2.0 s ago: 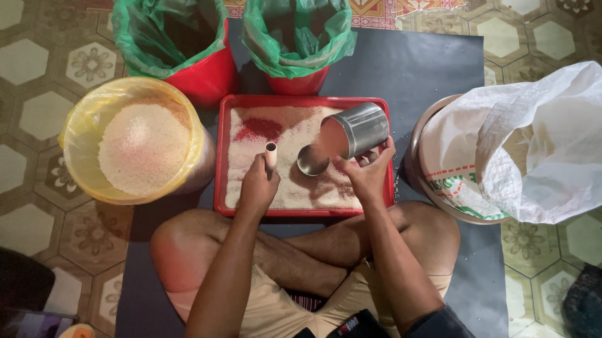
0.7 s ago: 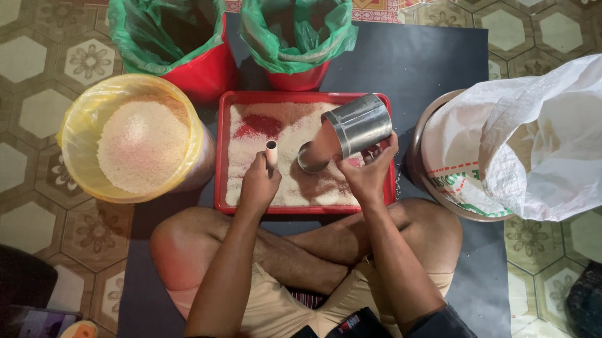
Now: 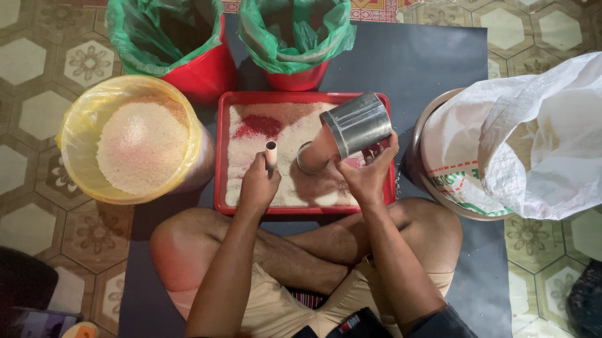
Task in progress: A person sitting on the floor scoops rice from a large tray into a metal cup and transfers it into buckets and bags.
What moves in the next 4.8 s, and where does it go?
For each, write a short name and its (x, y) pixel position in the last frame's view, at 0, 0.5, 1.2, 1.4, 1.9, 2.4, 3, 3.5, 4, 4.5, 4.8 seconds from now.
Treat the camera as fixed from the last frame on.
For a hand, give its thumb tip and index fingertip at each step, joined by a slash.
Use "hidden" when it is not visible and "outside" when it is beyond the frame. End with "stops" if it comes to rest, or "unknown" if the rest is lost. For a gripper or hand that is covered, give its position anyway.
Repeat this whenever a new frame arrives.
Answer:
large steel cup: (357, 125) (355, 126) (354, 126) (352, 126) (350, 127) (345, 128) (357, 135) (360, 130) stops
short white pipe: (271, 157) (271, 156) (272, 157) (272, 157) (272, 158) (271, 158) (278, 150) (293, 151) (331, 175) (294, 158) (310, 163)
left hand: (276, 174)/(270, 160) (277, 174)/(271, 159) (277, 174)/(271, 160) (277, 175)/(271, 160) (277, 176)/(272, 161) (277, 175)/(270, 160) (276, 170)/(273, 152) (291, 170)/(287, 155) (329, 193)/(318, 194) (297, 177)/(285, 171) (304, 179)/(293, 173)
right hand: (334, 158)/(394, 130) (329, 158)/(393, 127) (328, 159)/(391, 129) (327, 159)/(389, 129) (330, 159)/(389, 128) (329, 152)/(380, 134) (367, 136)/(364, 146) (374, 139)/(383, 135) (355, 165)/(363, 154) (352, 168)/(355, 160) (367, 154)/(379, 132)

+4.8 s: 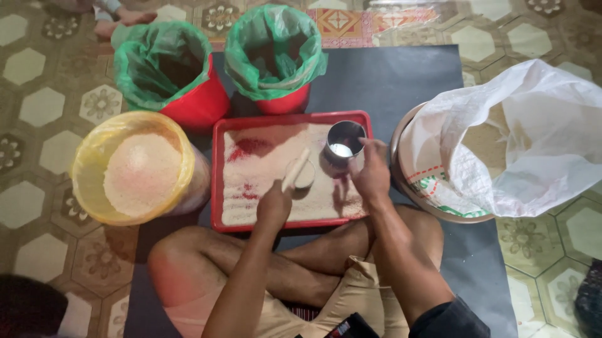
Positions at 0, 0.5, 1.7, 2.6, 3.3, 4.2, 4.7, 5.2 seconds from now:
large steel cup: (344, 144) (342, 160) (345, 165) (342, 166) (343, 165) (343, 162) stops
small steel cup: (300, 176) (300, 176) (300, 176) (291, 170) (138, 140) (138, 150) (139, 131) (127, 152)
short white pipe: (294, 172) (310, 180) (259, 171) (246, 182) stops
left hand: (292, 188)/(284, 184) (305, 194)/(290, 179) (269, 190)/(261, 191) (306, 178)/(277, 157) (147, 127)/(91, 118) (104, 128)/(111, 136) (99, 111)/(113, 120) (84, 132)/(102, 139)
right hand: (351, 162)/(360, 140) (331, 172)/(348, 140) (330, 181)/(357, 141) (330, 183)/(354, 144) (329, 181)/(355, 142) (330, 177)/(355, 139) stops

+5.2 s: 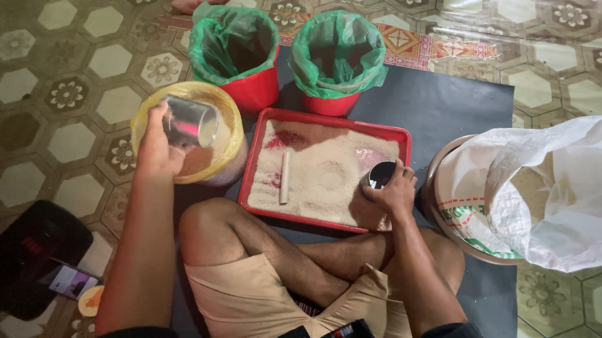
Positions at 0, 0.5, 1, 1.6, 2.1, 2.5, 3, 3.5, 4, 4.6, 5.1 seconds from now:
small steel cup: (191, 123) (202, 121) (186, 121) (179, 119) (169, 112) (173, 129) (199, 133) (231, 123) (318, 180) (314, 176) (314, 176)
left hand: (162, 96)/(170, 107) (177, 96)/(184, 106) (159, 96)/(166, 107) (146, 96)/(157, 107) (136, 84)/(147, 97) (138, 106)/(154, 115) (169, 110)/(182, 120) (204, 102)/(213, 111) (316, 165)/(309, 181) (156, 157)/(138, 151) (155, 165)/(147, 159)
right hand: (365, 190)/(398, 159) (365, 190)/(399, 158) (367, 189)/(399, 158) (369, 188)/(400, 157) (370, 189)/(400, 158) (369, 189)/(400, 158) (368, 188)/(400, 158) (366, 189)/(399, 158) (367, 189)/(401, 158) (344, 170)/(356, 150) (230, 149)/(249, 140)

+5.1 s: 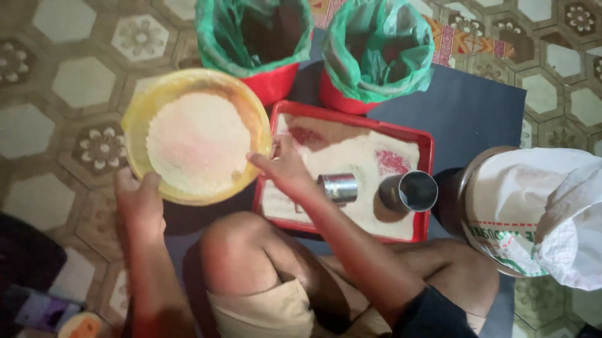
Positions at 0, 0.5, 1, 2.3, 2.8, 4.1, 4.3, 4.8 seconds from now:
bucket with yellow liner: (198, 137) (192, 134) (477, 65) (561, 86) stops
red bucket with green liner: (255, 38) (255, 38) (255, 38) (255, 38) (207, 54) (224, 137) (225, 136) (222, 141)
red bucket with green liner: (377, 52) (377, 52) (377, 52) (377, 52) (374, 32) (310, 20) stops
left hand: (155, 172)/(142, 163) (154, 197)/(150, 180) (358, 120)/(363, 109) (375, 99)/(380, 74) (210, 114)/(216, 105) (256, 197)/(257, 196) (248, 198)/(252, 199) (190, 188)/(192, 188)
right hand: (257, 157)/(273, 142) (281, 149)/(287, 130) outside (581, 87)/outside (384, 95)/(389, 70) (283, 149)/(293, 155) (275, 151)/(285, 159) (276, 150)/(274, 157)

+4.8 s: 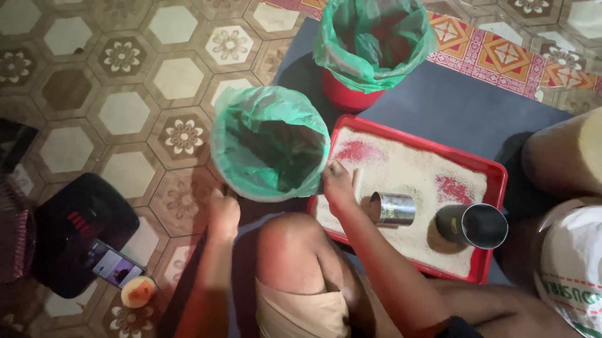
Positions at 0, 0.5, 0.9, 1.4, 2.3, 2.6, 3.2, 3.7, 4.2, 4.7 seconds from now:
large steel cup: (474, 225) (474, 225) (474, 225) (463, 182) (464, 189) stops
small steel cup: (394, 209) (394, 209) (412, 204) (423, 196) (488, 225) outside outside outside outside outside
short white pipe: (356, 182) (356, 182) (356, 182) (356, 182) (356, 182) (356, 182) (361, 171) (369, 172) (363, 174) (360, 176)
red bucket with green liner: (272, 144) (273, 144) (271, 125) stops
left hand: (235, 181)/(237, 181) (285, 126)/(282, 107) (346, 147)/(355, 133) (408, 216)/(405, 176) (422, 237)/(459, 203) (385, 206)/(396, 179) (374, 202)/(366, 187) (374, 200)/(363, 187) (366, 204)/(360, 191) (361, 215)/(358, 202)
right hand: (321, 160)/(318, 167) (328, 169)/(325, 173) (430, 194)/(434, 188) (453, 209)/(480, 201) (457, 237)/(501, 219) outside outside (601, 246)/outside outside outside

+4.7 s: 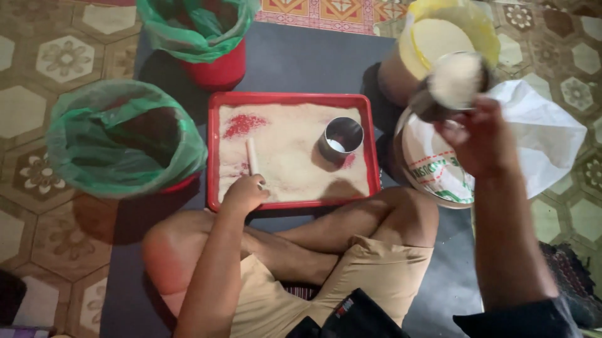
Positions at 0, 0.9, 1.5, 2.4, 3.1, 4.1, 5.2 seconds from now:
small steel cup: (451, 86) (348, 121) (544, 132) (515, 136) stops
short white pipe: (253, 162) (255, 163) (255, 161) (256, 163) (282, 160) stops
white woven rice sack: (503, 141) (503, 141) (503, 141) (514, 134) (491, 127) (477, 157) (455, 160)
left hand: (266, 196)/(262, 186) (255, 203)/(255, 197) (263, 210)/(259, 196) (265, 212)/(260, 199) (463, 128)/(423, 97) (437, 111)/(422, 108) (418, 116)/(422, 124)
right hand: (480, 106)/(464, 101) (330, 152)/(354, 118) (492, 149)/(533, 135) outside (569, 115)/(565, 128) (558, 150)/(546, 156) (506, 160)/(499, 158)

